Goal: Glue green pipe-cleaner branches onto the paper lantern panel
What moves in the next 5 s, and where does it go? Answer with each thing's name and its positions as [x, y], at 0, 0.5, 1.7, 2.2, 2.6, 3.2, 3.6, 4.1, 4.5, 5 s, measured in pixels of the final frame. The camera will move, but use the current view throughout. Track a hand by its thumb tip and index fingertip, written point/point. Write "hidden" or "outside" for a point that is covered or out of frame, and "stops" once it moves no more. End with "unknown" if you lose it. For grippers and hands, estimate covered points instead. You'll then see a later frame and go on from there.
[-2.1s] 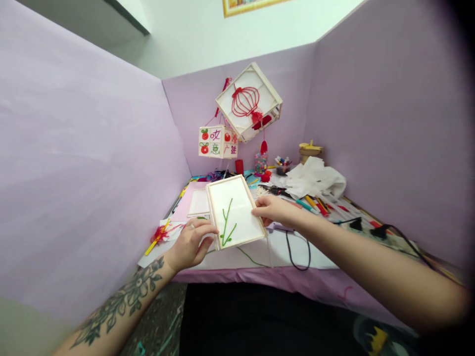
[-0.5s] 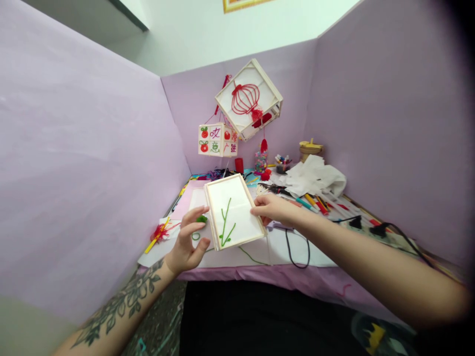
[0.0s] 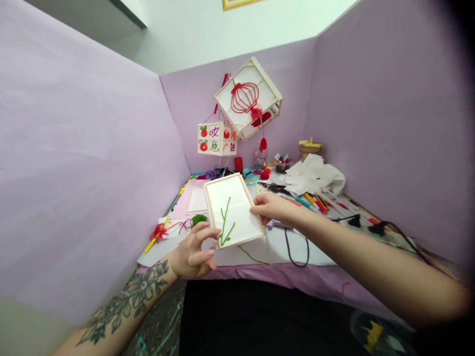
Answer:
triangular wood-framed paper lantern with green branches: [233, 210] [232, 210] [232, 210] [232, 211] [233, 211] [233, 211] [233, 210] [232, 210] [233, 210] [236, 182]
left hand: [213, 263]/[217, 257] [217, 264]/[223, 246] [217, 246]/[219, 226] [211, 238]/[223, 231] [209, 236]/[220, 230] [211, 236]/[214, 224] [208, 240]/[212, 233] [219, 252]/[220, 240] [214, 247]/[217, 236] [196, 229]/[191, 228]
right hand: [252, 214]/[255, 213] [251, 214]/[254, 213] [252, 214]/[253, 213] [251, 214]/[253, 213] [251, 213]/[253, 213] [251, 214]/[253, 213] [251, 214]/[254, 213] [251, 214]/[254, 213] [252, 214]/[254, 213] [256, 195]/[257, 194]

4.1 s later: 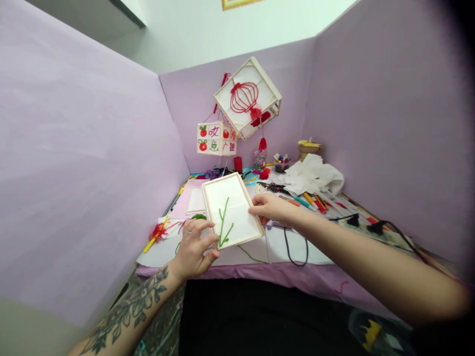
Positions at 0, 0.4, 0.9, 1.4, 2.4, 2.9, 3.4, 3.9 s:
triangular wood-framed paper lantern with green branches: [232, 210] [232, 209] [235, 182] [231, 188] [225, 198] stops
left hand: [218, 251]/[220, 240] [213, 246]/[216, 235] [195, 229]/[190, 228] [199, 230]/[198, 230] [177, 284]/[172, 298] [210, 242]/[207, 240] [229, 251]/[230, 261] [230, 253]/[232, 264]
right hand: [251, 214]/[253, 213] [251, 214]/[253, 213] [255, 195]/[256, 194] unknown

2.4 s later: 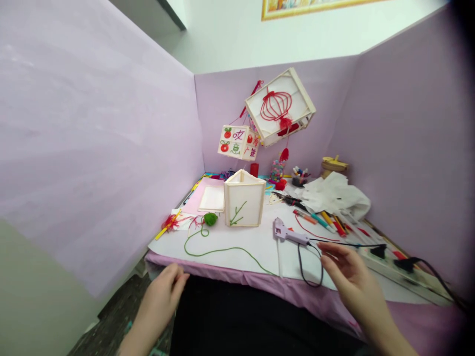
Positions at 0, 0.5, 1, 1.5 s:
left hand: [186, 275]/[180, 287] [228, 241]/[223, 238] [249, 253]/[247, 264] [249, 255]/[248, 267]
right hand: [320, 256]/[320, 247] [291, 267]/[287, 267] [256, 260]/[251, 264] [256, 264]/[252, 268]

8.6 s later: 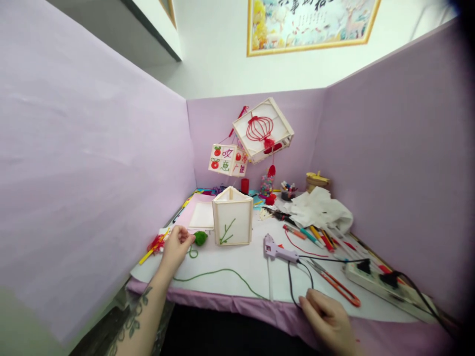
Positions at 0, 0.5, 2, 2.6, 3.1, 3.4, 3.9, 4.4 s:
orange-handled thread snips: [335, 284] [335, 284] [335, 284] [335, 284] [335, 284] [335, 284] [335, 284] [327, 278]
short green yarn piece: hidden hidden hidden [217, 240] [252, 313] [257, 287] [260, 279] [261, 275]
left hand: [194, 235]/[189, 235] [239, 277]/[244, 269] [206, 227]/[207, 230] [214, 235]/[213, 240] [242, 287]/[244, 294] [259, 286]/[258, 277] [256, 282]/[255, 291] [257, 279]/[256, 287]
right hand: [301, 298]/[321, 324] [308, 295]/[311, 308] [302, 298]/[306, 310] [292, 290]/[293, 300] [253, 295]/[252, 303] [258, 280]/[259, 285] [275, 273]/[270, 266] [327, 282]/[326, 273]

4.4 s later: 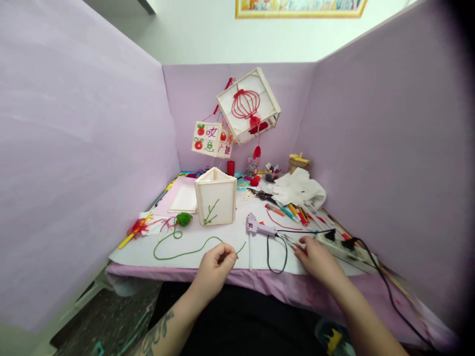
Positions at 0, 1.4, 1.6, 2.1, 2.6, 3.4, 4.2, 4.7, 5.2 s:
orange-handled thread snips: [298, 246] [244, 261] [244, 262] [244, 249] [281, 238] [306, 252] stops
short green yarn piece: [240, 249] [242, 254] [242, 255] [241, 241] [229, 249] [222, 227] stops
left hand: [236, 253]/[235, 260] [239, 255]/[240, 262] [238, 256]/[240, 263] [238, 242]/[239, 250] [230, 226]/[232, 229] [244, 236]/[243, 240] [250, 245]/[248, 247] [240, 236]/[242, 238] [243, 245]/[245, 244]
right hand: [298, 249]/[298, 242] [244, 264]/[250, 278] [244, 264]/[247, 278] [244, 251]/[243, 264] [276, 241]/[270, 242] [281, 248]/[277, 243] [256, 244]/[250, 245] [254, 244]/[250, 242] [243, 245]/[244, 251]

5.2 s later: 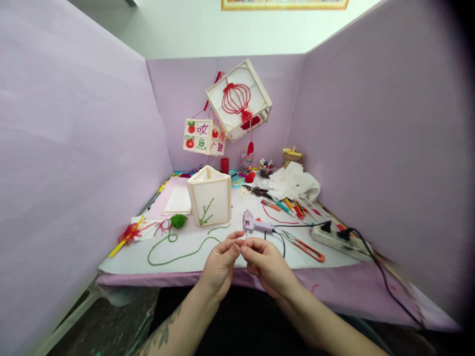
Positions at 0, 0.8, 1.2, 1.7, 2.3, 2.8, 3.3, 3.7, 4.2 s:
tiny green yarn snippet: [240, 243] [240, 246] [238, 243] [243, 248] [243, 253] [243, 262] [245, 253] [244, 256] [243, 257]
left hand: [239, 245]/[242, 244] [240, 246]/[241, 241] [238, 242]/[237, 241] [243, 248]/[243, 249] [243, 256]/[245, 261] [243, 265]/[248, 272] [243, 260]/[248, 253] [242, 260]/[248, 257] [240, 260]/[245, 260]
right hand: [239, 246]/[241, 252] [240, 245]/[245, 250] [241, 243]/[245, 248] [249, 250]/[245, 251] [246, 254]/[245, 253] [244, 260]/[247, 265] [247, 252]/[250, 257] stops

